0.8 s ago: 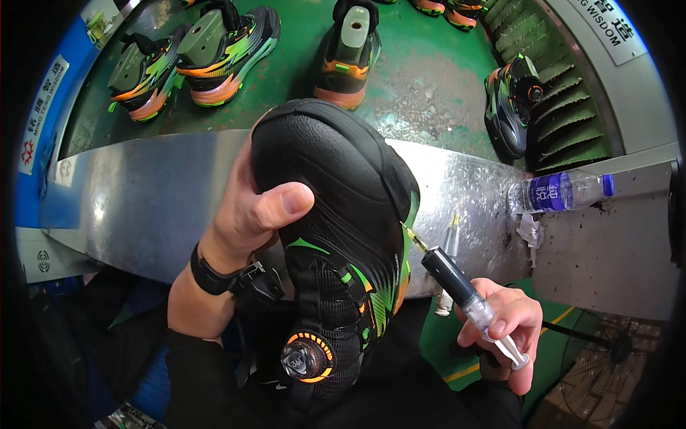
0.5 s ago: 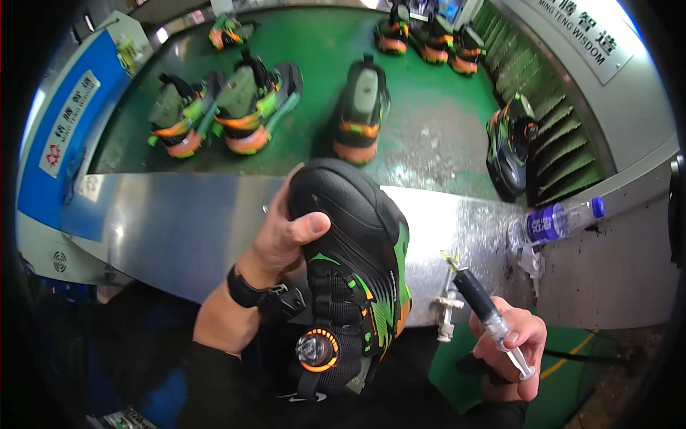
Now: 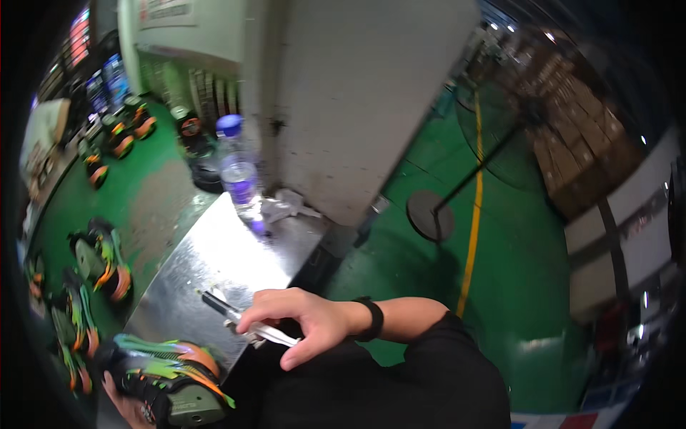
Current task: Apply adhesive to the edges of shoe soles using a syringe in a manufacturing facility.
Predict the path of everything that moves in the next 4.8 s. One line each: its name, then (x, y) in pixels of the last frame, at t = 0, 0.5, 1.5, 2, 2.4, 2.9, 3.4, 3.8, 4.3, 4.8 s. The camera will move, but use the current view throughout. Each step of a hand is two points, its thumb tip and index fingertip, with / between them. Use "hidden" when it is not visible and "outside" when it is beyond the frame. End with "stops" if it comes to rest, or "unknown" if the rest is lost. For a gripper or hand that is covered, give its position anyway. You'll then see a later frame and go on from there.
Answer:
black sneaker with green and orange trim: (166, 381) (163, 371) (201, 382) (199, 383) (194, 382) (191, 376) (192, 381) (201, 381) (214, 380) (214, 383)
syringe with black adhesive: (244, 319) (289, 304) (284, 283) (284, 285) (284, 287) (285, 280) (293, 266) (292, 270) (290, 276) (225, 314)
left hand: (120, 384)/(118, 359) (133, 401)/(129, 386) outside/(213, 413) outside/(214, 414) outside/(217, 412) (246, 426)/(243, 397) (251, 415)/(252, 389) (263, 414)/(261, 388) (270, 411)/(290, 403) (262, 418)/(291, 415)
right hand: (288, 370)/(244, 326) (317, 352)/(283, 310) (326, 325)/(300, 279) (325, 327)/(299, 283) (326, 328)/(299, 285) (313, 318)/(297, 278) (312, 305)/(303, 264) unknown

